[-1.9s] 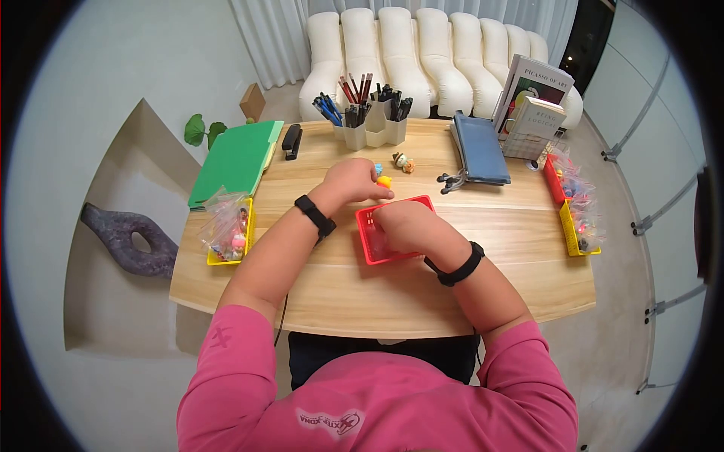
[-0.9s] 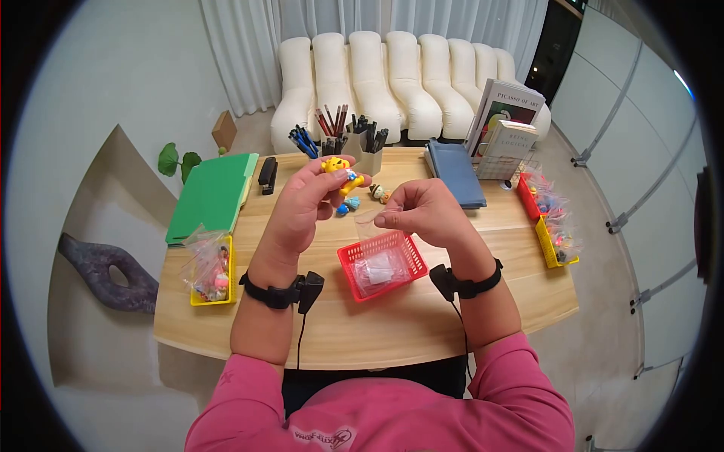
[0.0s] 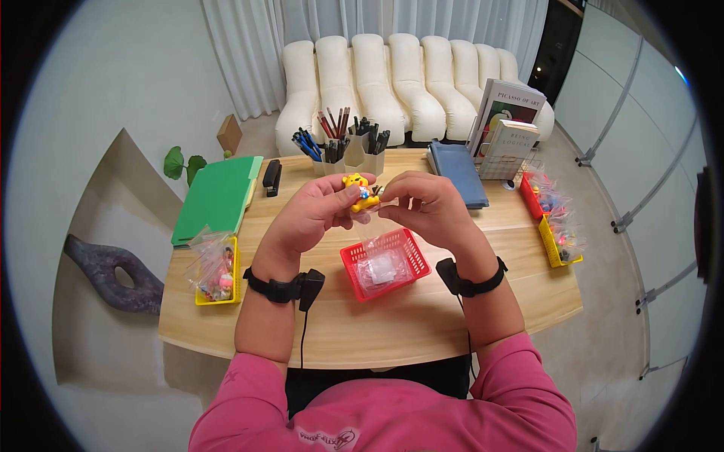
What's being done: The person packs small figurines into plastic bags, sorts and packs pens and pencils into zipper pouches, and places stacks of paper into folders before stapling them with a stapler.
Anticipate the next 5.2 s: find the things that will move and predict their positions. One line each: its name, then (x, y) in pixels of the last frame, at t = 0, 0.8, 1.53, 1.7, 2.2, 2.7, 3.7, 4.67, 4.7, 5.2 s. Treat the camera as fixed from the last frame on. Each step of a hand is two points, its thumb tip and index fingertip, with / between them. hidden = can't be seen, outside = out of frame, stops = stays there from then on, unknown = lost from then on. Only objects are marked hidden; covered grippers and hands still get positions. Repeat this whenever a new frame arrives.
yellow bear figurine: (361, 192) (357, 189) (362, 198) (363, 206) (365, 195) (373, 193) (374, 212) stops
small clear zip bag: (371, 212) (370, 215) (372, 229) (373, 230) (373, 215) (392, 216) (376, 211) (380, 197) stops
left hand: (354, 184)/(373, 180) (353, 182)/(367, 177) (363, 206)/(375, 182) (364, 210)/(377, 189) (368, 204)/(375, 172) (371, 207)/(372, 163) (363, 195)/(366, 190) (372, 185)/(383, 179) (369, 182)/(382, 175) (370, 183)/(376, 176)
right hand: (385, 213)/(389, 202) (385, 209)/(387, 204) (384, 214)/(384, 208) (382, 215)/(382, 208) (384, 208)/(384, 201) (390, 195)/(384, 188) (392, 207)/(392, 205) (400, 180)/(402, 161) (397, 179)/(398, 162) (384, 191)/(376, 181)

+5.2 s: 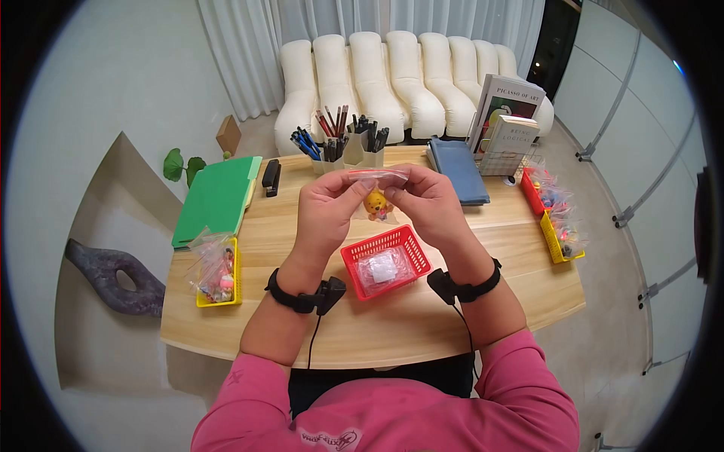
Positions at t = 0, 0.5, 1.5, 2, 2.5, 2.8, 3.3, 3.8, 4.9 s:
yellow bear figurine: (377, 203) (381, 210) (299, 240) (215, 296) (213, 298) hidden hidden hidden hidden
small clear zip bag: (378, 193) (381, 199) (303, 223) (215, 280) (214, 286) (213, 287) (211, 290) (210, 291) (222, 283)
left hand: (370, 180)/(376, 173) (371, 182)/(375, 176) (294, 216)/(293, 211) (205, 282)/(203, 275) (219, 303)/(211, 282) (213, 304)/(214, 293) (203, 299)/(217, 290) (212, 298)/(215, 285) (234, 291)/(222, 286)
right hand: (384, 188)/(376, 178) (393, 179)/(387, 178) (407, 183)/(404, 169) (433, 182)/(426, 171) (444, 186)/(434, 175) (444, 187)/(435, 176) (439, 186)/(430, 176) (422, 195)/(416, 186) (409, 198)/(406, 190)

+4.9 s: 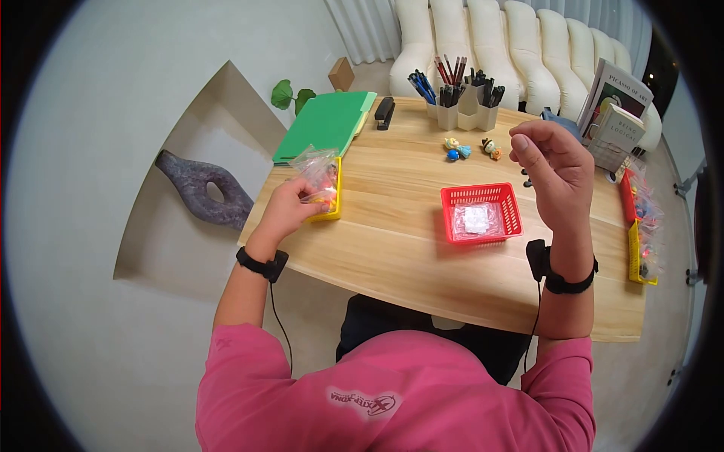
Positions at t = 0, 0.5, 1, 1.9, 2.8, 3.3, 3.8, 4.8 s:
light blue and cream figurine: (458, 147) (458, 147) (458, 147) (464, 149) (461, 109) (454, 106) (485, 110) (489, 115)
small clear zip bag: hidden hidden hidden (468, 217) (482, 227) (496, 165) (514, 124) (497, 115)
left hand: (327, 206)/(315, 199) (328, 210)/(312, 206) (324, 208)/(317, 206) (464, 152)/(458, 144) (465, 121)/(457, 116) (449, 113)/(453, 105) (473, 119)/(480, 118) (499, 140)/(494, 138)
right hand: (517, 140)/(515, 133) (513, 143)/(512, 138) (515, 142)/(514, 138) (483, 214)/(479, 207) (486, 214)/(481, 212) (500, 147)/(507, 142) (531, 116)/(534, 108) (504, 127)/(502, 135)

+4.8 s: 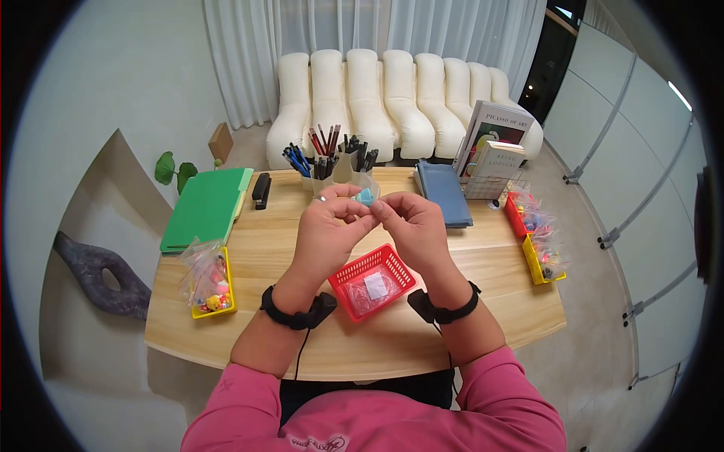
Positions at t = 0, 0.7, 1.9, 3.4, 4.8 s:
light blue and cream figurine: (363, 197) (338, 188) (361, 221) (304, 259) (207, 240)
small clear zip bag: (371, 192) (361, 204) (369, 222) (308, 252) (205, 233)
left hand: (375, 216)/(369, 215) (350, 205)/(342, 206) (380, 236)/(377, 199) (285, 246)/(287, 241) (197, 244)/(197, 248)
right hand: (379, 203)/(378, 209) (373, 210)/(386, 205) (373, 212)/(375, 217) (392, 225)/(395, 216) (443, 212)/(440, 211)

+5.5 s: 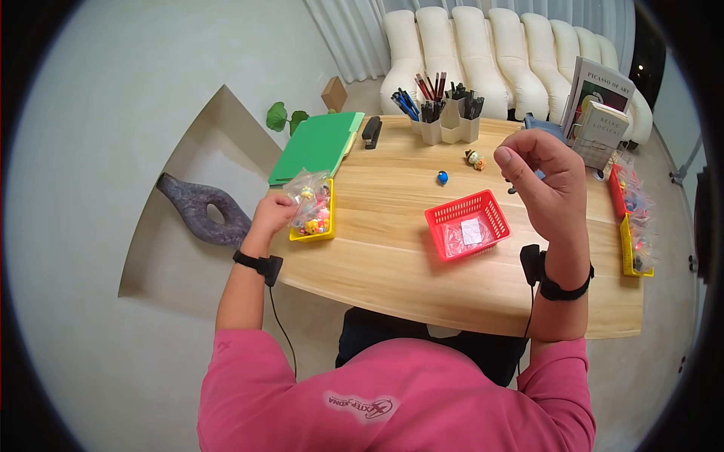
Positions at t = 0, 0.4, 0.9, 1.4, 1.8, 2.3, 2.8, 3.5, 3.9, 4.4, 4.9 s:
figurine with dark round base: (474, 159) (474, 159) (474, 159) (472, 155) hidden hidden hidden (448, 140) (435, 131) (457, 118) (470, 133)
small clear zip bag: (467, 234) (467, 234) (468, 211) (468, 182) (490, 147) (489, 165) (483, 160) (481, 127) (477, 137) (475, 147) (484, 147)
left hand: (297, 207)/(290, 206) (377, 182)/(374, 174) (458, 189)/(459, 170) (475, 163)/(469, 153) (466, 135)/(461, 127) (451, 125)/(459, 129) (465, 148)/(465, 154) (481, 149)/(472, 149) (460, 126)/(456, 131) (456, 122)/(452, 106) (463, 134)/(475, 124)
right hand: (500, 153)/(504, 156) (479, 191)/(483, 190) (466, 232)/(463, 228) (473, 184)/(483, 176) (492, 135)/(489, 126) (482, 149)/(490, 151) (481, 146)/(484, 149) (484, 134)/(478, 138) (486, 137)/(483, 143) (483, 145)/(483, 154) (489, 134)/(487, 147)

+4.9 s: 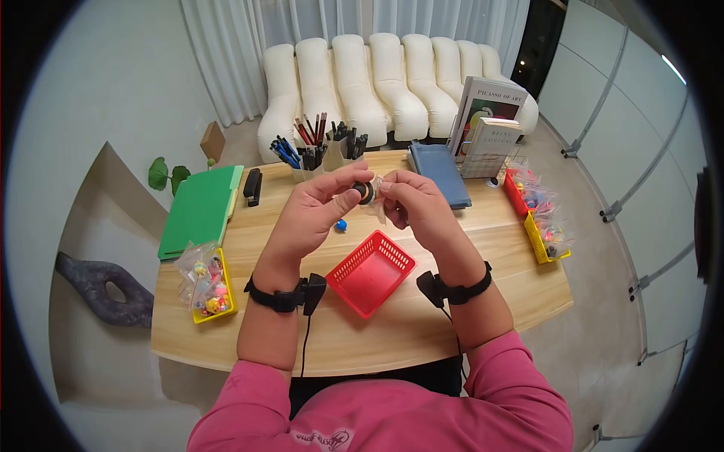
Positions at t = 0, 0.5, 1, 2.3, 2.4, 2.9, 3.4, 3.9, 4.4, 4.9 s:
figurine with dark round base: (365, 192) (366, 186) (366, 181) (366, 189) (367, 186) (357, 205) (376, 214) stops
small clear zip bag: (379, 199) (378, 195) (377, 181) (369, 188) (371, 184) (357, 199) (367, 206) (364, 210) (370, 211) (369, 204)
small round blue toy: (340, 226) (340, 226) (340, 226) (340, 226) (340, 226) (340, 226) (340, 226) (333, 192) (366, 199) (363, 196)
left hand: (356, 191)/(367, 176) (356, 184)/(371, 170) (354, 180)/(368, 171) (354, 181)/(359, 176) (351, 183)/(353, 185) (339, 190)/(337, 200) (331, 215)/(330, 207) (337, 198)/(336, 194) (364, 196)/(364, 188) (363, 199)/(357, 190)
right hand: (383, 183)/(382, 197) (381, 183)/(379, 191) (387, 175)/(378, 174) (385, 174)/(379, 183) (387, 172)/(380, 179) (369, 192)/(369, 201) (375, 187)/(374, 197) (374, 190)/(373, 202) (379, 185)/(375, 197) (385, 179)/(377, 191)

